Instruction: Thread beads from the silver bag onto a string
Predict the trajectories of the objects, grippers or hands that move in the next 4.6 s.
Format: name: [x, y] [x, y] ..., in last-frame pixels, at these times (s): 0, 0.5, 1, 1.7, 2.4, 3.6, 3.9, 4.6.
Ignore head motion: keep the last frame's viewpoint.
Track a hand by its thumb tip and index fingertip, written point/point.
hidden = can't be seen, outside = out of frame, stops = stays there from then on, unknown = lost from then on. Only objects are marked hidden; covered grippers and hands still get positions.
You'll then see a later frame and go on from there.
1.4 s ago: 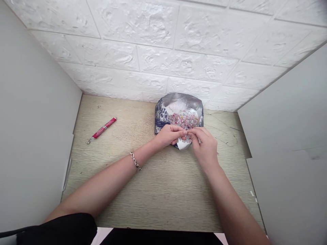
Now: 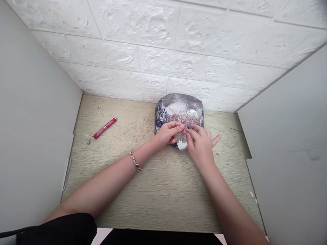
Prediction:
small bead: hidden hidden hidden hidden [189, 130] [197, 128] stops
right hand: [187, 135]/[183, 133] [182, 133]/[180, 132] [190, 131]/[187, 129] [183, 141]/[181, 142] [190, 132]/[188, 132] [199, 128]/[197, 128] stops

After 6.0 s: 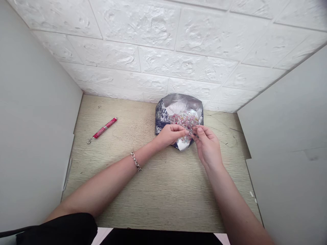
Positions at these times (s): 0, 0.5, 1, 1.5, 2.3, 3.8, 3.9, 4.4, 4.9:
small bead: [197, 128] [197, 128] [199, 128] [198, 128] [194, 130] [187, 132] stops
right hand: [198, 127]/[197, 127] [199, 127]/[197, 127] [200, 127]/[198, 127] [200, 128]/[199, 128] [195, 130]/[194, 130] [188, 132]/[186, 131] [189, 133]/[186, 131] [191, 135]/[187, 136] [191, 135]/[186, 136]

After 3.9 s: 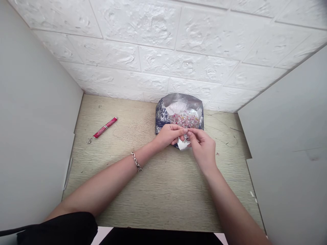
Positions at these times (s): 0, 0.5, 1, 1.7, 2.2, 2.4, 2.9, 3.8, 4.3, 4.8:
thin beading string: [186, 131] [187, 133] [187, 133] [187, 131] [184, 127] [181, 126] [181, 125] [185, 129] stops
left hand: [188, 130]/[186, 136] [189, 132]/[187, 137] [188, 133]/[186, 140] [185, 127]/[187, 133] [185, 126]/[183, 131] [181, 124]/[181, 129] [182, 124]/[181, 129] [187, 127]/[182, 133] [189, 130]/[186, 134] [189, 129]/[186, 134]
right hand: [189, 133]/[186, 131] [191, 135]/[187, 135] [191, 135]/[187, 135] [194, 133]/[189, 134] [189, 135]/[187, 135] [183, 139]/[182, 139] [182, 139]/[180, 137] [192, 131]/[190, 131] stops

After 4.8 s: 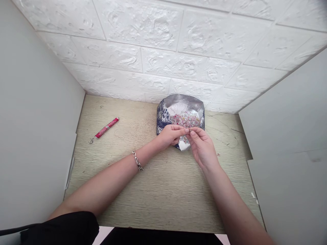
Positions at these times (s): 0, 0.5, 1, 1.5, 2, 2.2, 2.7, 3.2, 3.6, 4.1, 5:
thin beading string: [188, 131] [187, 131] [186, 130] [187, 131] [188, 132] [189, 131] [187, 132] [188, 129] [186, 127] [184, 125] [187, 129]
left hand: [190, 130]/[187, 135] [190, 129]/[186, 135] [189, 128]/[184, 135] [190, 131]/[185, 136] [191, 132]/[187, 137] [191, 131]/[186, 137] [191, 131]/[184, 136] [190, 129]/[189, 134] [188, 128]/[185, 132] [185, 125]/[182, 129] [188, 130]/[186, 132]
right hand: [191, 132]/[193, 130] [190, 132]/[191, 130] [189, 132]/[189, 130] [190, 133]/[188, 133] [194, 133]/[191, 135] [196, 132]/[192, 133] [192, 133]/[188, 133] [193, 134]/[189, 133] [187, 135]/[185, 135] [182, 138]/[180, 137] [193, 131]/[191, 132]

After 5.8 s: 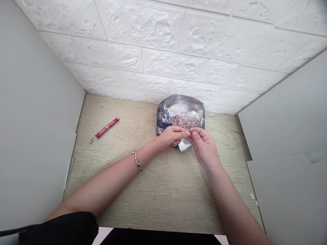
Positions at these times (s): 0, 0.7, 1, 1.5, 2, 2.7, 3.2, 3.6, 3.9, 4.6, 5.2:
right hand: [193, 131]/[191, 131] [192, 132]/[191, 132] [192, 133]/[191, 132] [191, 133]/[191, 132] [191, 134]/[191, 133] [190, 136]/[188, 134] [192, 136]/[189, 137] [192, 135]/[190, 137] [192, 136]/[190, 137] [192, 137]/[191, 138] [191, 136]/[188, 135]

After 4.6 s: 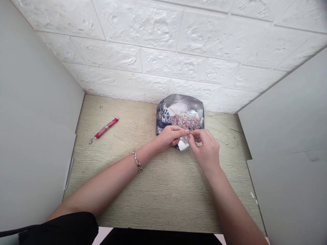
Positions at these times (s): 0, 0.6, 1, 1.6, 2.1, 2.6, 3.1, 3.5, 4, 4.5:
thin beading string: [189, 132] [187, 132] [187, 133] [189, 133] [182, 125] stops
left hand: [190, 131]/[187, 138] [189, 131]/[186, 138] [190, 131]/[186, 139] [191, 133]/[189, 137] [185, 125]/[182, 129] stops
right hand: [192, 136]/[190, 138] [190, 136]/[188, 135] [190, 136]/[188, 135] [194, 134]/[191, 134] [190, 139]/[185, 137] [188, 132]/[186, 133] [190, 125]/[190, 126] [182, 123]/[180, 123] stops

